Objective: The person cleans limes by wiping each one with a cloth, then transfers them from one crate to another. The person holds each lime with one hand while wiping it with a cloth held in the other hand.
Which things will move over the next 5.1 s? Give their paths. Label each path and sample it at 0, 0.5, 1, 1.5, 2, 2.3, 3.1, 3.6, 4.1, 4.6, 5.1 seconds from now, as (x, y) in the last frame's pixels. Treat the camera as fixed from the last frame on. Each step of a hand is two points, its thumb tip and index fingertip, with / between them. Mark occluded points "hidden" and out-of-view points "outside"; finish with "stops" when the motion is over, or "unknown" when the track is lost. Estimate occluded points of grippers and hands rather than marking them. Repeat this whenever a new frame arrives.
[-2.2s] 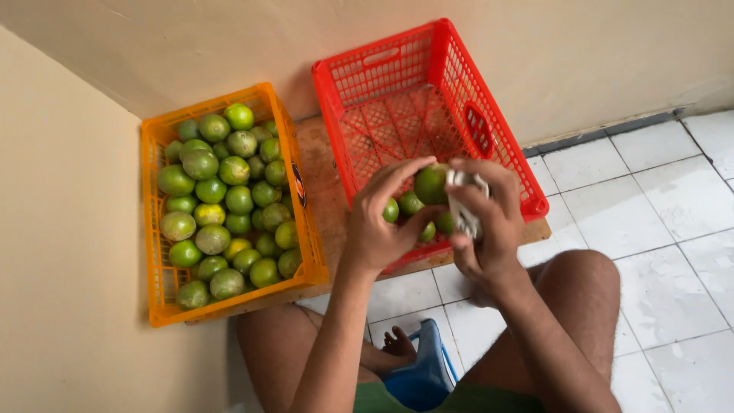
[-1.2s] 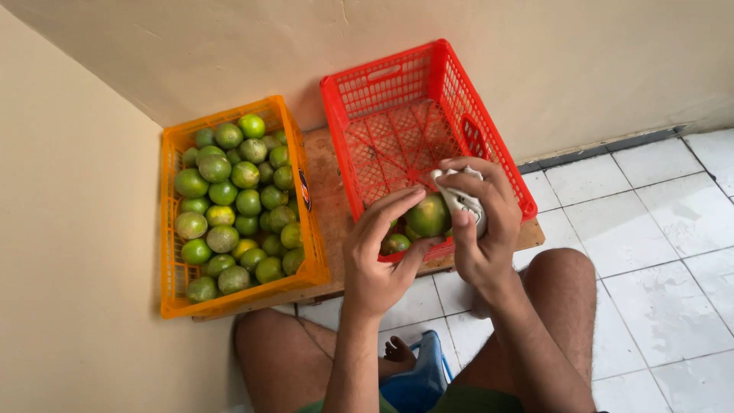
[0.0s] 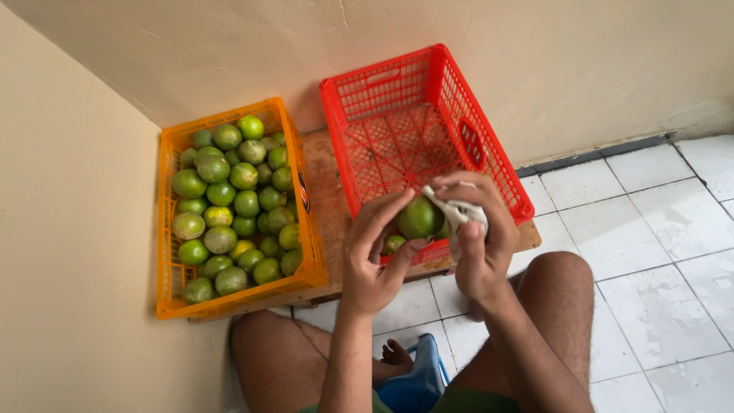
white printed cloth: (461, 213) (457, 202) (455, 207) (435, 222) (439, 189) (438, 198) (434, 224) (438, 208) (434, 229) (431, 221) (431, 222)
left hand: (427, 238)/(412, 193) (432, 243)/(403, 200) (434, 243)/(405, 204) (433, 238)/(412, 195) (429, 230)/(399, 195) (435, 234)/(406, 203) (432, 236)/(416, 194) (428, 236)/(408, 195) (429, 241)/(400, 208) (420, 233)/(407, 213) (415, 237)/(398, 205)
right hand: (471, 224)/(435, 195) (460, 205)/(423, 185) (450, 218)/(428, 186) (411, 245)/(412, 201) (430, 207)/(428, 166) (434, 217)/(416, 197) (421, 261)/(413, 236) (444, 235)/(426, 208) (403, 264)/(401, 248) (405, 248)/(397, 245) (411, 248)/(400, 248)

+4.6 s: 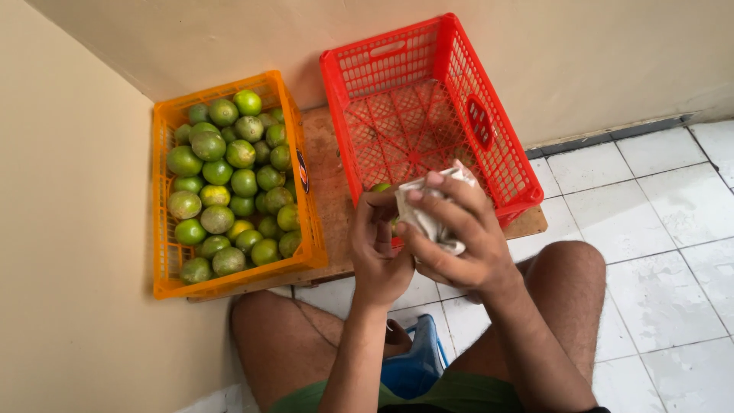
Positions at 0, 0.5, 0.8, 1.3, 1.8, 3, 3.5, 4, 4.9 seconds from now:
white printed cloth: (434, 210) (433, 210) (453, 191) (452, 188) (434, 187) (435, 187) (419, 215) (431, 193) (434, 191)
large green lime: hidden hidden (426, 212) (432, 210) (402, 183) (407, 205) (410, 210) stops
left hand: (422, 222)/(408, 201) (417, 226)/(399, 192) (448, 237)/(416, 184) (456, 232)/(425, 185) (420, 198)/(390, 169) (428, 221)/(390, 179) (428, 224)/(399, 192) (434, 234)/(413, 196) (431, 227)/(390, 201)
right hand: (406, 238)/(398, 234) (413, 237)/(401, 237) (480, 188)/(458, 163) (472, 193)/(448, 168) (432, 206)/(418, 186) (436, 201)/(421, 178) (399, 241)/(394, 224) (437, 215)/(415, 190) (434, 211)/(416, 175)

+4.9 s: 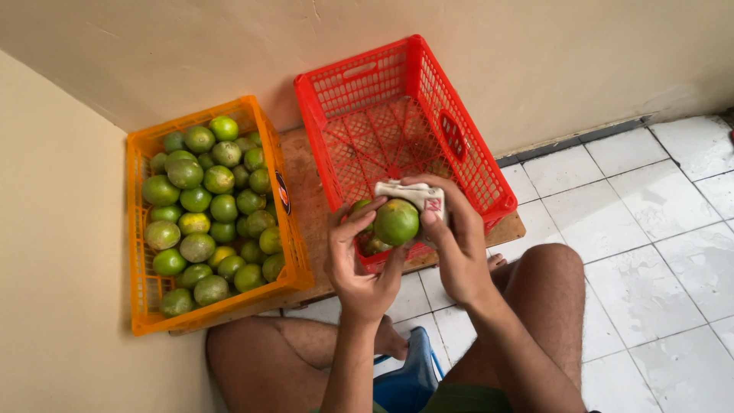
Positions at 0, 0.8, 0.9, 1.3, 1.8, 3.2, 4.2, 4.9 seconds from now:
white printed cloth: (417, 198) (408, 227) (414, 220) (414, 209) (420, 227) (432, 213) (423, 222) (428, 207)
large green lime: (396, 221) (378, 224) (383, 224) (387, 221) (384, 226) (391, 220) (391, 227) (397, 226)
left hand: (416, 234)/(375, 211) (399, 232)/(362, 198) (407, 238)/(362, 206) (401, 230)/(360, 202) (413, 235)/(364, 204) (382, 221)/(383, 224) (391, 226)/(381, 223) (398, 231)/(388, 222)
right hand: (419, 218)/(399, 184) (398, 256)/(382, 240) (402, 241)/(385, 225) (410, 227)/(390, 208) (419, 253)/(397, 235) (428, 228)/(410, 211) (409, 237)/(398, 215) (438, 203)/(412, 199)

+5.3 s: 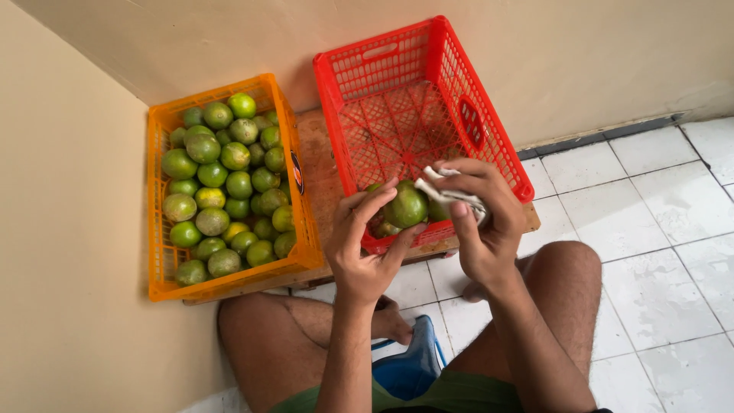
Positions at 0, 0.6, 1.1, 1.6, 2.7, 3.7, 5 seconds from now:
white printed cloth: (452, 194) (451, 197) (434, 186) (472, 191) (497, 199) (543, 151) (438, 169)
large green lime: (406, 206) (411, 209) (416, 209) (420, 216) (471, 186) (434, 188) (376, 200)
left hand: (424, 220)/(394, 189) (425, 218)/(389, 180) (451, 218)/(402, 186) (445, 231)/(411, 194) (484, 216)/(467, 161) (434, 188)/(436, 182) (250, 195)/(237, 171)
right hand: (455, 203)/(437, 186) (432, 200)/(418, 193) (447, 193)/(429, 177) (463, 199)/(450, 177) (519, 164)/(474, 154) (564, 133)/(541, 118) (426, 170)/(426, 144)

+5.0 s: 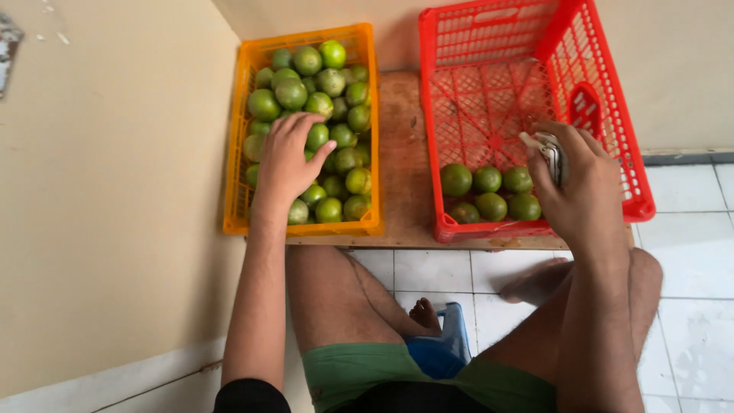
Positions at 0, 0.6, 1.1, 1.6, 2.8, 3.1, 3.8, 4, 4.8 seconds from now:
white printed cloth: (548, 156) (485, 165) (482, 170) (492, 161) (564, 149) (562, 147) (568, 146) (540, 163) (586, 143)
small green lime: (359, 118) (359, 118) (359, 118) hidden (527, 141) (521, 146) (523, 148) (525, 147) (534, 139)
left hand: (330, 147)/(322, 119) (308, 161)/(299, 135) (319, 152)/(316, 134) (346, 133)/(357, 95) (520, 172)/(518, 121) (525, 169)/(525, 123) (537, 174)/(533, 123) (520, 163)/(536, 126) (535, 158)/(537, 104)
right hand: (533, 155)/(541, 126) (468, 169)/(476, 146) (466, 174)/(470, 149) (476, 165)/(480, 137) (528, 167)/(572, 136) (544, 156)/(547, 133) (570, 159)/(557, 126) (516, 187)/(519, 156) (596, 167)/(581, 130)

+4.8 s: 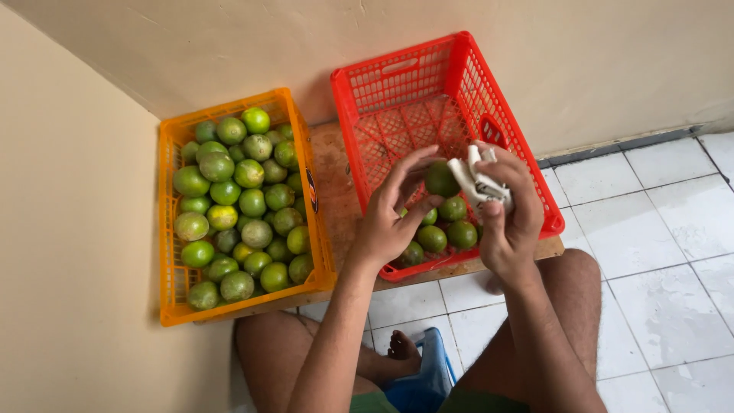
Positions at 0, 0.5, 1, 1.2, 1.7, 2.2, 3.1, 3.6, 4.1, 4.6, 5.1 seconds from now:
white printed cloth: (479, 180) (466, 173) (472, 181) (467, 172) (469, 182) (477, 171) (462, 185) (458, 187) (446, 183) (456, 180) (459, 176)
small green lime: (443, 178) (439, 177) (439, 179) (436, 177) (439, 182) (438, 181) (435, 185) (435, 184) (419, 180) (433, 185) (434, 185)
left hand: (446, 197)/(435, 148) (444, 200)/(426, 164) (446, 200)/(433, 161) (447, 199)/(426, 163) (449, 205)/(432, 171) (442, 207)/(429, 169) (444, 205)/(434, 172) (445, 203)/(436, 169) (431, 200)/(422, 166) (438, 205)/(433, 170) (441, 203)/(436, 173)
right hand: (491, 202)/(474, 167) (469, 184)/(455, 158) (474, 204)/(461, 165) (469, 173)/(457, 153) (467, 195)/(452, 164) (481, 175)/(464, 152) (442, 195)/(452, 154) (446, 201)/(439, 163) (431, 207)/(424, 177) (451, 192)/(438, 165) (457, 184)/(446, 157)

